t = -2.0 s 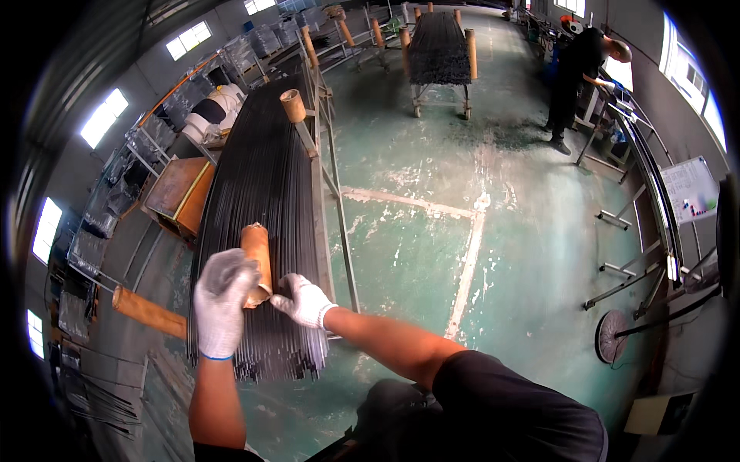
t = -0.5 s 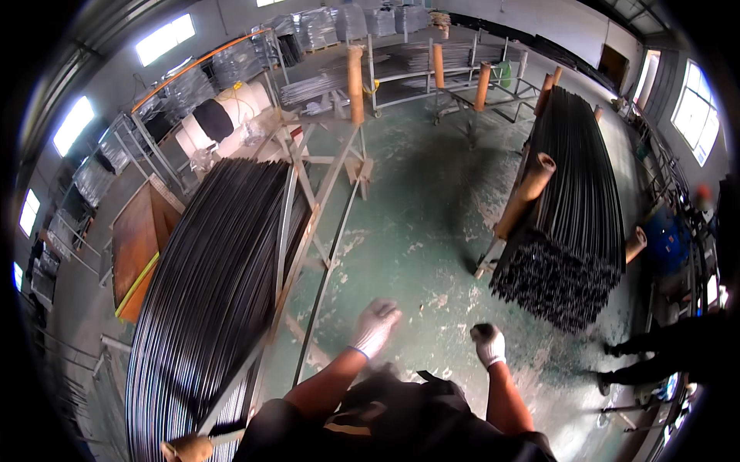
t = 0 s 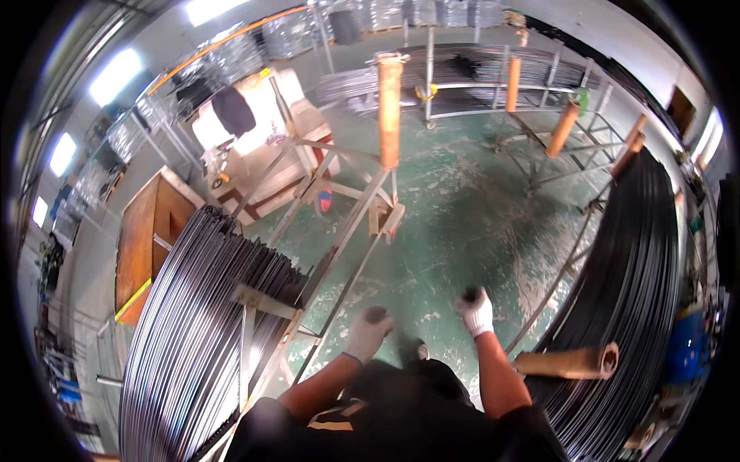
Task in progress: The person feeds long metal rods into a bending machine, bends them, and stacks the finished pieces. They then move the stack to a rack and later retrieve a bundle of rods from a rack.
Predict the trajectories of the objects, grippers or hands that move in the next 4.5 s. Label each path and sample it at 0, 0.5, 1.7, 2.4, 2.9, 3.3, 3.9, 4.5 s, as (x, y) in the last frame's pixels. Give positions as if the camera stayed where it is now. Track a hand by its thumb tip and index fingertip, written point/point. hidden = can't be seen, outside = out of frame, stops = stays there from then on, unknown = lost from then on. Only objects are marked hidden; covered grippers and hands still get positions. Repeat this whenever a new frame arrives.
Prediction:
long taped cardboard sleeve: (390, 111) (401, 96) (184, 181) (213, 211) stops
large red-wheeled cart of rods: (208, 323) (208, 323) (208, 323) (208, 323) (316, 170) (366, 136) (401, 98) (392, 83)
left hand: (390, 318)/(385, 310) (397, 214)/(388, 214) (405, 297)/(401, 304) (419, 253)/(412, 261) (384, 126)/(370, 127) (385, 104)/(372, 105) (451, 119)/(447, 123) (479, 139)/(482, 140)
right hand: (459, 301)/(470, 292) (391, 109)/(408, 87) (184, 205)/(149, 165) (365, 143)/(335, 121) (379, 96)/(382, 100) (376, 98)/(375, 101) (383, 71)/(372, 59) (329, 73)/(333, 77)

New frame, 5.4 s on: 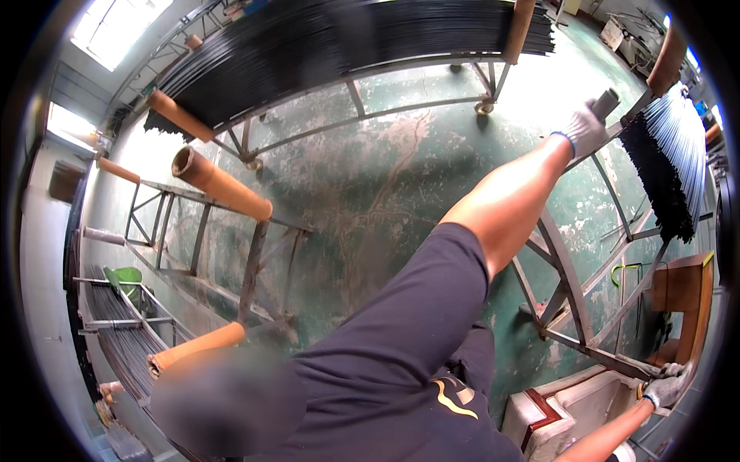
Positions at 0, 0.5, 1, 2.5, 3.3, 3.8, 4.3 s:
large red-wheeled cart of rods: (659, 185) (670, 200) (681, 238) outside outside outside outside
left hand: (602, 131)/(597, 118) (569, 103)/(570, 96) (578, 133)/(581, 124) (345, 365)/(340, 366) (257, 426)/(248, 429) (236, 431)/(229, 433) (235, 429)/(228, 433)
right hand: (691, 361)/(683, 364) (694, 357)/(681, 359) (683, 383)/(672, 385) outside outside outside outside

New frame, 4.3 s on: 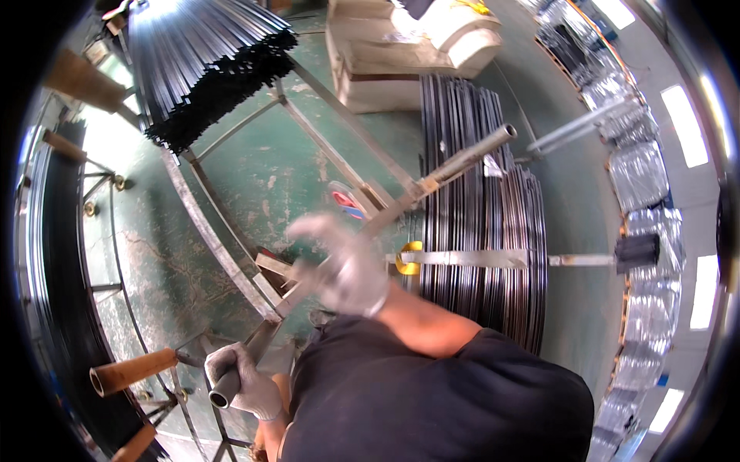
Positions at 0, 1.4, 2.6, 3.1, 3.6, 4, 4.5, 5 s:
large red-wheeled cart of rods: (225, 92) (109, 215) (99, 377) (223, 64) stops
empty metal cart with sleeved posts: (202, 422) (202, 422) (202, 422) outside outside outside outside outside
left hand: (240, 349)/(239, 356) (256, 395)/(240, 385) (252, 451)/(246, 451) (255, 443)/(251, 441) outside outside outside outside
right hand: (305, 275)/(307, 237) (237, 438)/(225, 436) (203, 435)/(207, 433) outside outside outside outside outside

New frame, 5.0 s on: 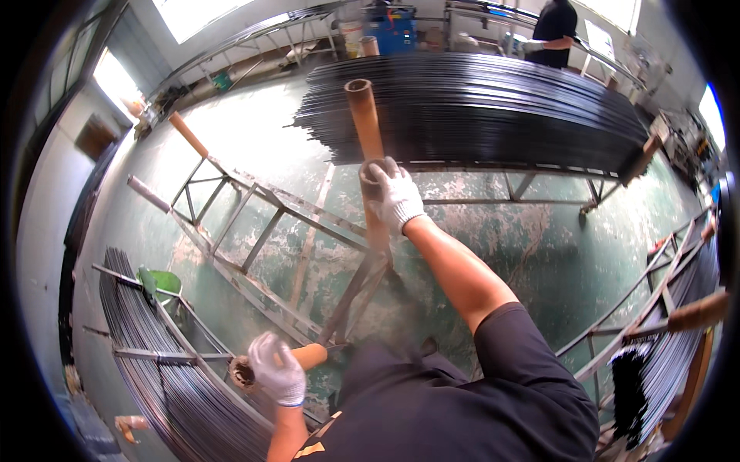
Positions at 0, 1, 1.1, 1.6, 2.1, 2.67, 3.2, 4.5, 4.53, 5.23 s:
empty metal cart with sleeved posts: (266, 237) (229, 164) (228, 159) (241, 107) (241, 107) (241, 107) (241, 107) hidden hidden hidden
small-wheeled cart of black rods: (480, 115) (480, 115) (480, 115) (480, 115) (364, 68) (372, 60) (358, 64) (392, 72) (396, 73) (461, 68)
left hand: (282, 346)/(275, 339) (243, 244)/(241, 240) (262, 228)/(261, 224) (265, 138)/(266, 138) (300, 126)/(309, 136) (306, 120)/(310, 126) (334, 83)/(337, 76) (372, 65)/(373, 62) (375, 63)/(376, 62) (421, 63)/(416, 62)
right hand: (376, 200)/(376, 173) (279, 151)/(272, 144) (269, 145)/(264, 141) (292, 88)/(291, 78) (357, 82)/(372, 84) (351, 83)/(366, 85) (358, 81)/(358, 83) (378, 80)/(376, 80) (382, 79)/(380, 79) (468, 83)/(467, 85)

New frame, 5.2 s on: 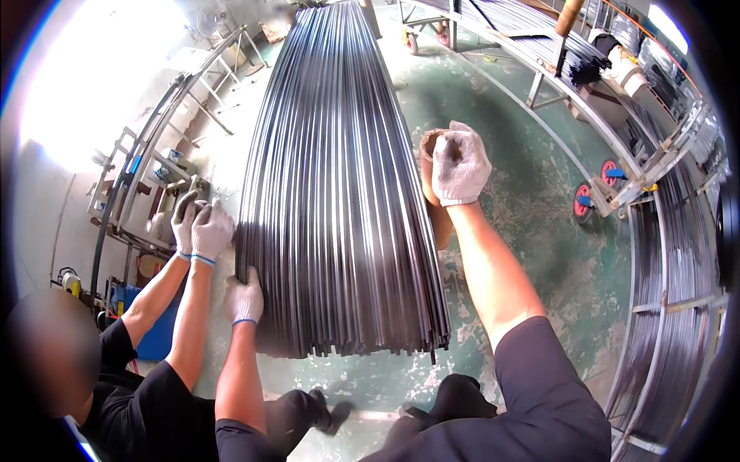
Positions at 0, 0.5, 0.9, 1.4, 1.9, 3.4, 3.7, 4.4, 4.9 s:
small-wheeled cart of black rods: (335, 167) (340, 99) (339, 65) (343, 40) (343, 23) (341, 1) outside stops
left hand: (250, 272)/(236, 285) (261, 195)/(246, 211) (276, 145)/(262, 162) (286, 103)/(274, 117) (294, 73)/(284, 83) (311, 28)/(303, 35) (316, 23)/(310, 28) (317, 15)/(311, 20) (320, 10)/(314, 15)
right hand: (445, 136)/(450, 138) (420, 75)/(425, 76) (414, 46)/(417, 46) (400, 24)/(403, 24) (390, 10)/(392, 10) outside outside outside outside

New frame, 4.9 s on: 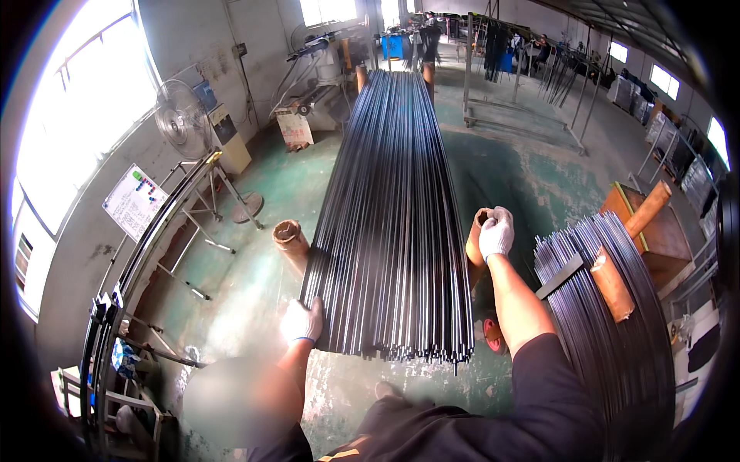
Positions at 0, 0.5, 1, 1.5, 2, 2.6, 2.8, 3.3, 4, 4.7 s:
small-wheeled cart of black rods: (393, 202) (392, 176) (393, 183) (376, 208) hidden hidden hidden hidden hidden hidden
left hand: (317, 299)/(299, 308) (327, 259)/(310, 270) (332, 287)/(318, 293) outside outside outside outside outside unknown
right hand: (494, 217)/(492, 215) (488, 186)/(486, 183) (471, 160)/(472, 162) (397, 171)/(400, 163) (313, 340)/(309, 336) (304, 433)/(305, 433) (274, 449)/(275, 448) outside outside unknown

